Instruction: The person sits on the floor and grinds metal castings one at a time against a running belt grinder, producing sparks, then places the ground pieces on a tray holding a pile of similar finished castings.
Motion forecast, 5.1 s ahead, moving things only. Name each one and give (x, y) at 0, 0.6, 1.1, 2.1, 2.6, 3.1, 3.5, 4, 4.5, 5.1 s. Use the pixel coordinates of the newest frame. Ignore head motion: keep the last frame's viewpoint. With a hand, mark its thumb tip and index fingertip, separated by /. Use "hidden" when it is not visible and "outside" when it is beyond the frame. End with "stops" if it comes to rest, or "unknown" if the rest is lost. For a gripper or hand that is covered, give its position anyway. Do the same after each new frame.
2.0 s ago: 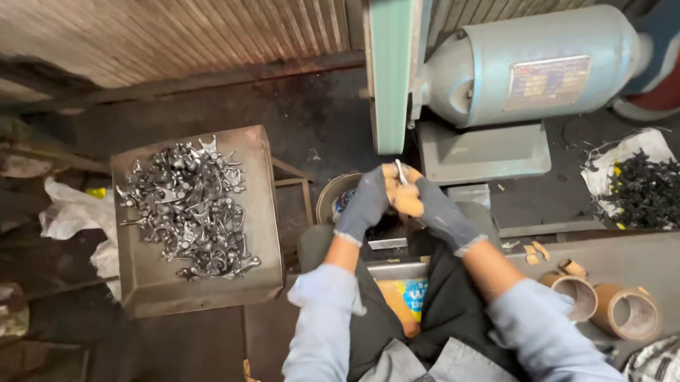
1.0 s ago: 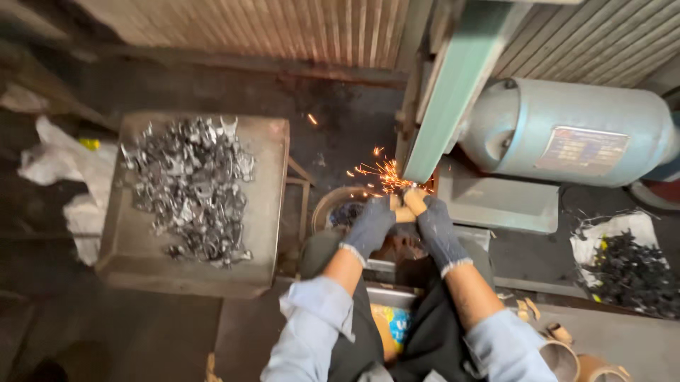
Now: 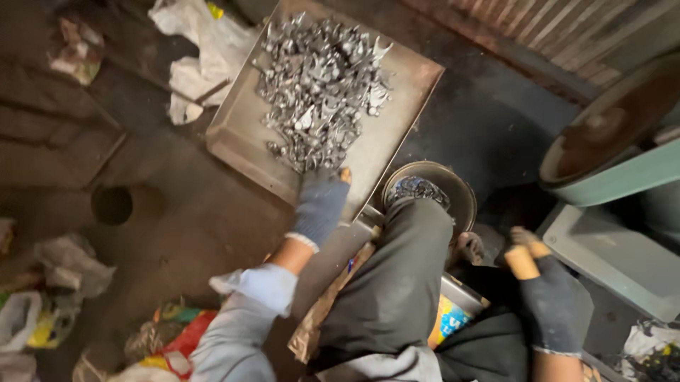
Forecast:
forked metal casting: (331, 173) (498, 244) (529, 201) (549, 224) (529, 196) (541, 201) (558, 213) (535, 199) (551, 208) (567, 217)
left hand: (345, 184)/(344, 184) (494, 250)/(484, 241) (522, 205)/(521, 194) (525, 240)/(525, 209) (510, 209)/(497, 203) (526, 211)/(517, 202) (525, 214)/(539, 229) (523, 200)/(518, 198) (541, 213)/(533, 211) (561, 221)/(551, 219)
right hand: (512, 247)/(514, 235) (512, 242)/(488, 233) (524, 199)/(507, 193) (559, 233)/(568, 216) (531, 196)/(514, 199) (549, 205)/(532, 196) (544, 211)/(537, 209) (537, 205)/(521, 206) (558, 214)/(541, 212) (570, 227)/(549, 222)

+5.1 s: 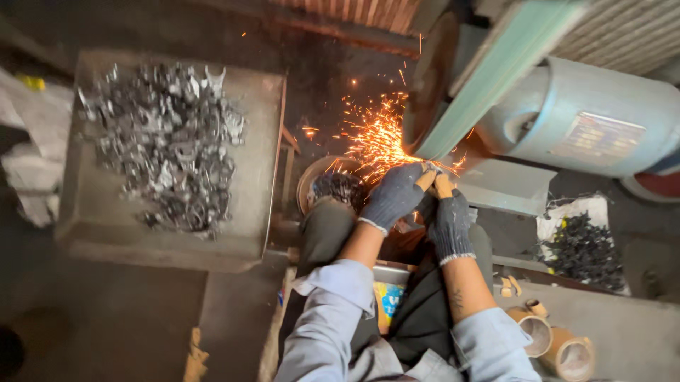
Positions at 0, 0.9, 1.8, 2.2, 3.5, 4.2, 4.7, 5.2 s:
forked metal casting: (432, 168) (428, 243) (402, 167) (402, 170) (410, 174) (419, 184) (414, 194) (410, 166)
left hand: (432, 171)/(427, 172) (418, 253)/(421, 235) (393, 182)/(394, 174) (400, 174)/(394, 176) (405, 182)/(415, 178) (417, 208)/(418, 193) (408, 213)/(419, 184) (398, 190)/(406, 184)
right hand: (441, 173)/(425, 175) (432, 258)/(432, 229) (407, 169)/(401, 172) (413, 170)/(402, 175) (402, 180)/(394, 174) (416, 210)/(410, 182) (410, 204)/(415, 176) (412, 170)/(401, 173)

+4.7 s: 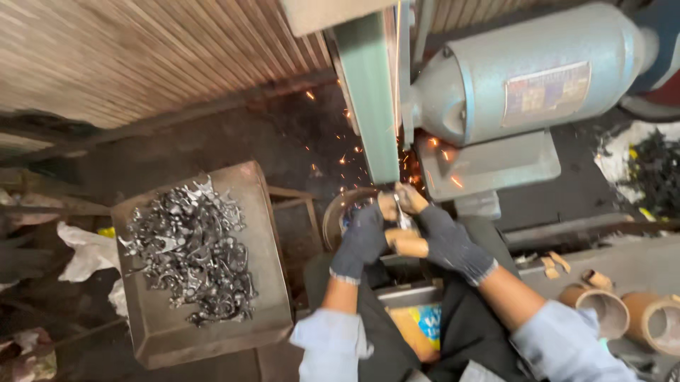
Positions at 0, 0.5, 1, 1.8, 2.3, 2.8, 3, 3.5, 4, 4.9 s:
forked metal casting: (403, 211) (396, 182) (410, 173) (369, 264) hidden hidden hidden hidden hidden hidden
forked metal casting: hidden hidden hidden (218, 272) (363, 245) (381, 184) (378, 188) (392, 183) (410, 198) (386, 186)
left hand: (405, 231)/(405, 199) (398, 207)/(404, 198) (415, 184)/(426, 183) (241, 279)/(237, 275) (368, 255)/(349, 232) (387, 196)/(379, 196) (381, 197)/(380, 194) (390, 189)/(395, 188) (408, 217)/(398, 200) (391, 195)/(383, 195)
right hand: (400, 224)/(396, 194) (395, 188)/(389, 193) (423, 164)/(413, 173) (376, 286)/(366, 254) (383, 249)/(367, 242) (391, 182)/(376, 184) (387, 189)/(377, 198) (400, 183)/(393, 185) (409, 203)/(415, 177) (394, 176)/(382, 185)

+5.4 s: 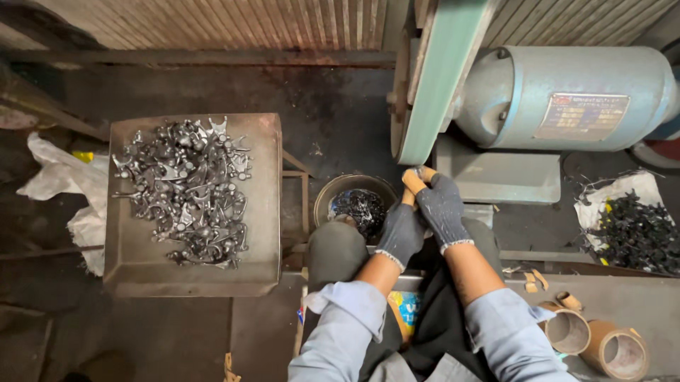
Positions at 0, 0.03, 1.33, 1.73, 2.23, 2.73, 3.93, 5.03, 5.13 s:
forked metal casting: (416, 171) (416, 170) (417, 175) (428, 172) (419, 187) (415, 196) (414, 200) (430, 164) (435, 162)
left hand: (406, 186)/(420, 191) (407, 185)/(424, 191) (417, 180)/(414, 181) (424, 182)/(420, 181) (417, 198)/(422, 183) (415, 218)/(421, 187) (418, 223)/(422, 196) (436, 169)/(445, 171) (443, 168)/(447, 171)
right hand: (406, 175)/(408, 179) (406, 174)/(408, 181) (427, 173)/(416, 181) (439, 183)/(434, 178) (415, 207)/(410, 186) (407, 213)/(412, 181) (414, 207)/(402, 198) (446, 154)/(438, 157) (451, 154)/(442, 157)

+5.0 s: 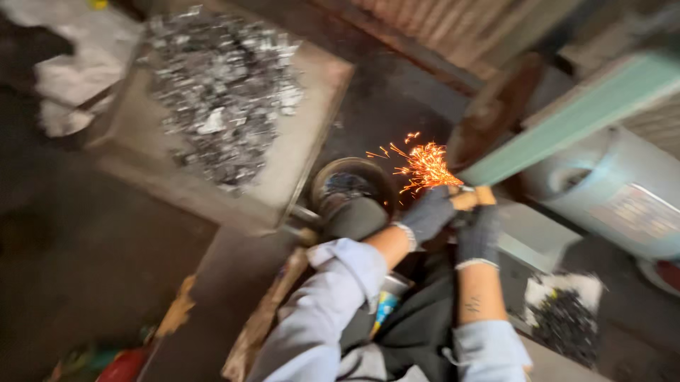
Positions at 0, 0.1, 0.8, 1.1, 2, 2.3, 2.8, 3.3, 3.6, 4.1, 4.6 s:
forked metal casting: (465, 190) (471, 190) (374, 228) hidden hidden hidden hidden hidden hidden hidden hidden
forked metal casting: hidden hidden (248, 113) (409, 220) (436, 188) (441, 189) (468, 205) (435, 182) (438, 189) (437, 191) (439, 185)
left hand: (476, 198)/(480, 203) (482, 200)/(479, 204) (265, 130)/(256, 129) (413, 242)/(406, 222) (430, 191)/(433, 193) (437, 194)/(434, 192) (450, 215)/(452, 204) (426, 192)/(421, 185) (427, 199)/(431, 190) (441, 200)/(438, 193) (430, 188)/(439, 192)
right hand: (482, 188)/(471, 187) (487, 190)/(475, 189) (372, 242)/(378, 219) (417, 216)/(401, 213) (441, 196)/(433, 194) (447, 194)/(436, 195) (477, 211)/(487, 194) (438, 187)/(430, 184) (444, 190)/(441, 196) (450, 195)/(436, 189) (441, 186)/(432, 194)

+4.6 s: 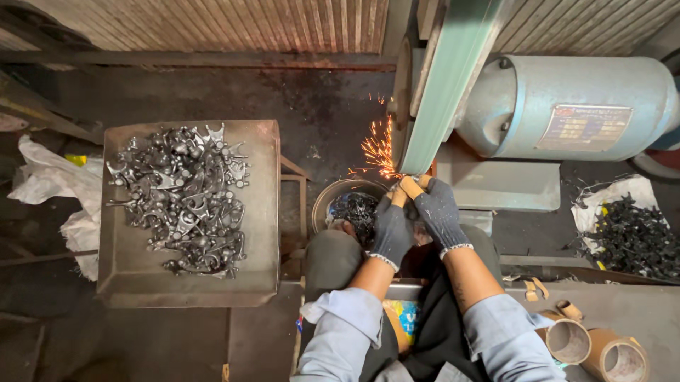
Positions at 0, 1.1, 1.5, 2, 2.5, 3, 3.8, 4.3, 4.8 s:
forked metal casting: (405, 179) (417, 183) (432, 184) (427, 245) (403, 178) (409, 183) (423, 217) (410, 195) (419, 241)
left hand: (398, 186)/(409, 184) (416, 186)/(413, 190) (427, 192)/(424, 187) (416, 253)/(417, 238) (401, 183)/(403, 183) (408, 189)/(405, 187) (419, 240)/(421, 207) (409, 208)/(414, 196) (430, 260)/(429, 226)
right hand: (404, 180)/(403, 190) (427, 182)/(416, 187) (439, 194)/(429, 189) (433, 260)/(434, 228) (408, 180)/(399, 183) (417, 183)/(407, 187) (422, 241)/(419, 201) (399, 216)/(400, 192) (427, 243)/(407, 240)

